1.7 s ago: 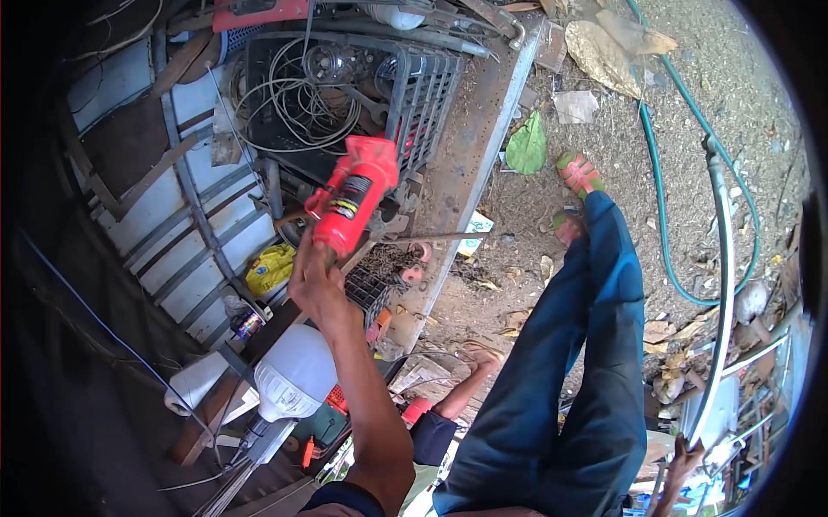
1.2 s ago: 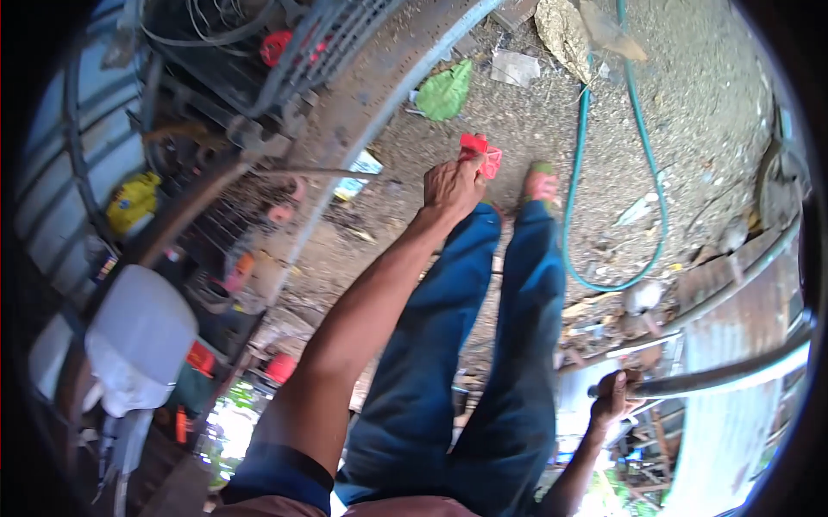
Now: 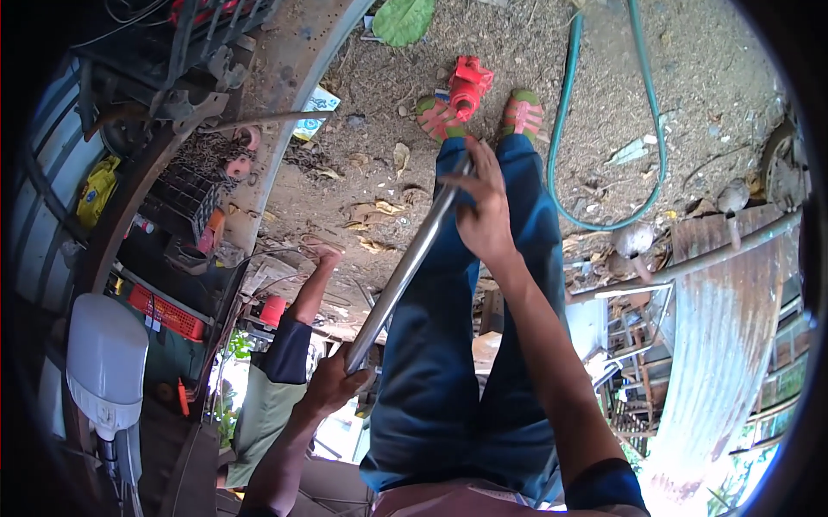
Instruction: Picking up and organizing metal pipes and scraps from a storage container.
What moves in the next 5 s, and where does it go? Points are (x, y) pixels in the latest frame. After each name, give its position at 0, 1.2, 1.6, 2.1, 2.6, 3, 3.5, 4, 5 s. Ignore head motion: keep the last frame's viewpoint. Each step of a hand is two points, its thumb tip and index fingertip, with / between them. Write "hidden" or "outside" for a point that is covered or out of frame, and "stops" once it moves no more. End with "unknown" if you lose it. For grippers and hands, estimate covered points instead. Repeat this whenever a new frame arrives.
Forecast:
long chrome wrench bar: (408, 265) (426, 266) (427, 262) (433, 266) (440, 268) (452, 254) (445, 252) (441, 248) (439, 249)
left hand: (372, 373)/(357, 357) (443, 358)/(428, 329) (445, 351)/(422, 316) (454, 357)/(421, 317) (474, 354)/(450, 312) (478, 342)/(451, 304) (473, 338)/(452, 314) (474, 339)/(447, 308) (465, 345)/(448, 308)
right hand: (465, 206)/(446, 179) (459, 124)/(450, 126) (458, 125)/(449, 128) (469, 114)/(453, 122) (456, 108)/(449, 117) (464, 112)/(453, 118) (461, 116)/(451, 121) (457, 117)/(451, 122) (454, 118)/(448, 122)

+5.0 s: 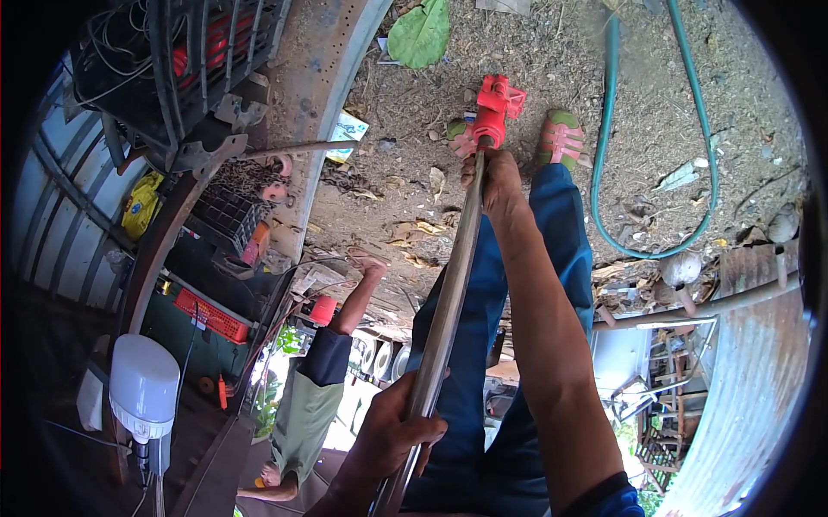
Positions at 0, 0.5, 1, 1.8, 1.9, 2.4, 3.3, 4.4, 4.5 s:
long chrome wrench bar: (448, 308) (446, 307) (443, 304) (441, 308) (456, 304) (527, 288) (388, 52) outside hidden
left hand: (442, 425)/(443, 377) (437, 423)/(441, 376) (437, 423)/(440, 374) (438, 419)/(439, 374) (434, 419)/(434, 379) (426, 381)/(416, 364) (503, 311)/(487, 301) unknown
right hand: (481, 146)/(475, 152) (480, 146)/(475, 153) (480, 146)/(475, 151) (495, 146)/(480, 152) (528, 157)/(512, 162) (690, 165)/(670, 146) (612, 259)/(605, 245) (578, 310)/(570, 300) (574, 307)/(566, 298)

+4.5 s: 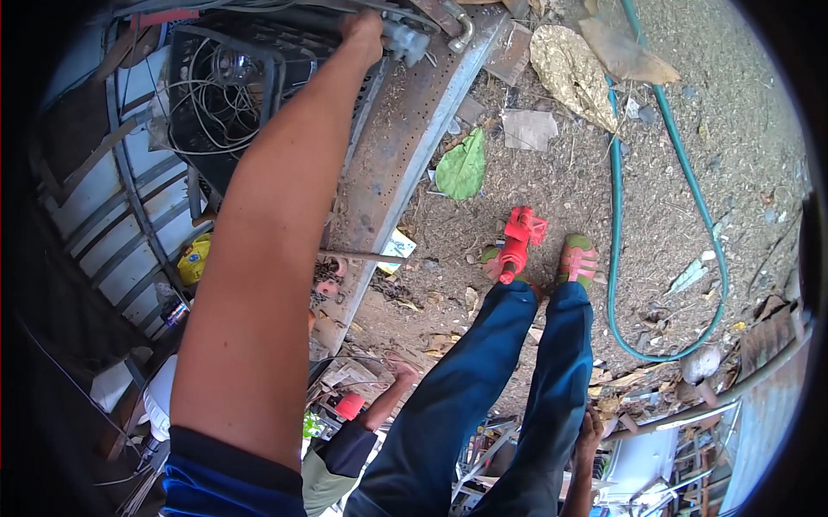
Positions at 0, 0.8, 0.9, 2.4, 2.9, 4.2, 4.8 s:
long chrome wrench bar: (386, 32) (446, 80) (446, 80) hidden hidden hidden hidden
wider dull gray pipe: hidden (338, 27) (342, 26) (484, 414) (451, 429) (441, 433) (441, 433)
left hand: (378, 11)/(374, 13) (401, 27)/(406, 38) (399, 23)/(403, 36) outside/(402, 507) outside outside (373, 516)/outside
right hand: (587, 413)/(581, 406) (590, 410)/(581, 408) (592, 408)/(588, 403) (430, 454)/(427, 461) (478, 361)/(470, 366) (475, 343)/(472, 354) (480, 338)/(476, 349)

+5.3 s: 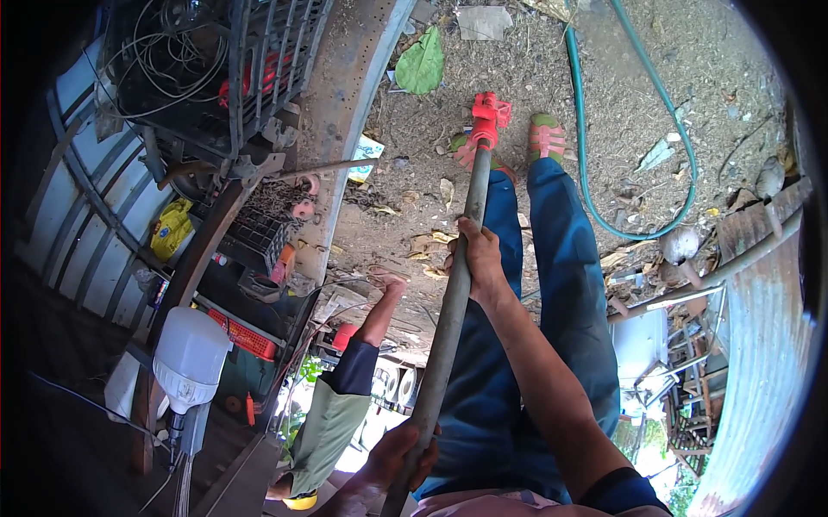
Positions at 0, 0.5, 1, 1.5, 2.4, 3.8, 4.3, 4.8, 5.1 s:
wider dull gray pipe: (450, 321) (453, 342) (447, 329) (449, 327) (438, 356) (494, 300) (539, 270) (547, 259) (594, 228)
left hand: (409, 427)/(439, 431) (414, 440)/(436, 442) (410, 439)/(428, 441) (412, 434)/(421, 440) (413, 390)/(414, 396) (421, 330)/(426, 343) (488, 360)/(478, 341) (513, 375)/(513, 364) (472, 379)/(469, 368)
right hand: (462, 219)/(461, 230) (468, 252)/(465, 263) (460, 251)/(458, 263) (458, 269)/(456, 280) (397, 364)/(416, 350) (486, 296)/(497, 284) (593, 182)/(588, 184) (547, 205)/(555, 210) (603, 174)/(601, 173)

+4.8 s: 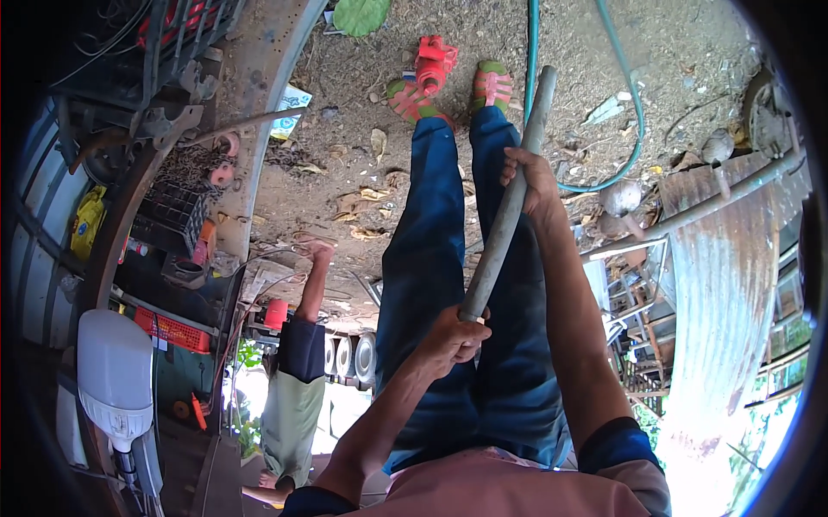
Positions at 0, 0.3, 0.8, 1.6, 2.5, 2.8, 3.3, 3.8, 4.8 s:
wider dull gray pipe: (512, 203) (559, 172) (668, 128) (475, 157) (460, 105) (459, 99) (456, 98) (457, 101) (570, 142)
narrower galvanized pipe: hidden (467, 297) (382, 253) (419, 193) (434, 196) (437, 189) (436, 191) (438, 188) (428, 186)
left hand: (490, 333)/(486, 321) (436, 343)/(430, 331) (354, 356)/(349, 349) (430, 295)/(428, 290) (461, 284)/(457, 277) (478, 270)/(460, 256) (478, 263)/(432, 223) (470, 275)/(438, 223) (445, 268)/(431, 243)
right hand: (506, 148)/(514, 154) (564, 120)/(561, 120) (675, 81)/(677, 87) (461, 128)/(467, 131) (435, 89)/(444, 98) (434, 87)/(445, 97) (434, 85)/(443, 94) (438, 84)/(445, 95) (580, 111)/(582, 115)

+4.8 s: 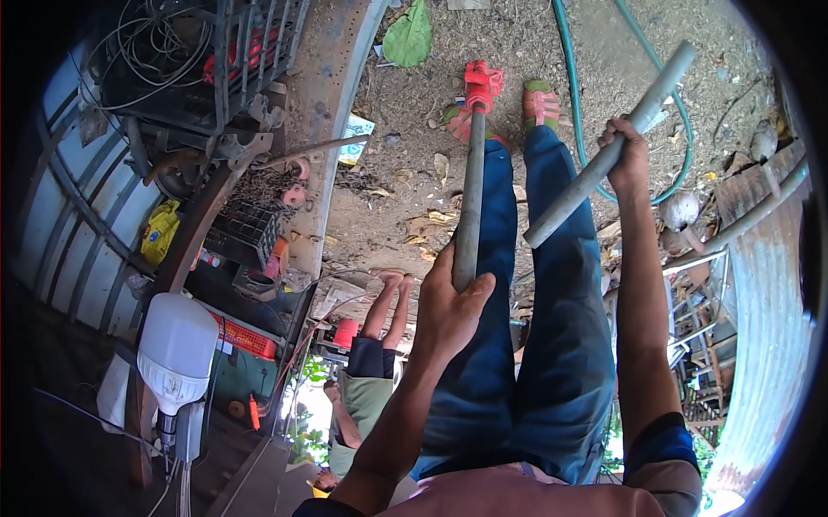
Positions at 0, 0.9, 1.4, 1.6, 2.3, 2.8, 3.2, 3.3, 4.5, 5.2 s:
wider dull gray pipe: (611, 151) (597, 176) (637, 189) (638, 193) (627, 192) (602, 194) (580, 206) (579, 205) (561, 197) (629, 209)
narrower galvanized pipe: (472, 200) (490, 186) (425, 151) (394, 150) (402, 150) (385, 150) (378, 157) (375, 151) (366, 141) (452, 175)
left hand: (488, 275)/(477, 252) (504, 248)/(482, 234) (475, 174)/(476, 168) (459, 160)/(452, 152) (459, 146)/(444, 141) (427, 134)/(437, 147) (434, 140)/(434, 156) (441, 138)/(436, 153) (478, 143)/(467, 159) (512, 206)/(506, 196)
right hand: (616, 119)/(619, 123) (602, 142)/(607, 146) (661, 168)/(660, 172) (670, 186)/(668, 189) (664, 188)/(659, 191) (638, 192)/(637, 192) (622, 205)/(616, 203) (621, 205)/(615, 203) (493, 184)/(496, 162) (551, 198)/(550, 182)

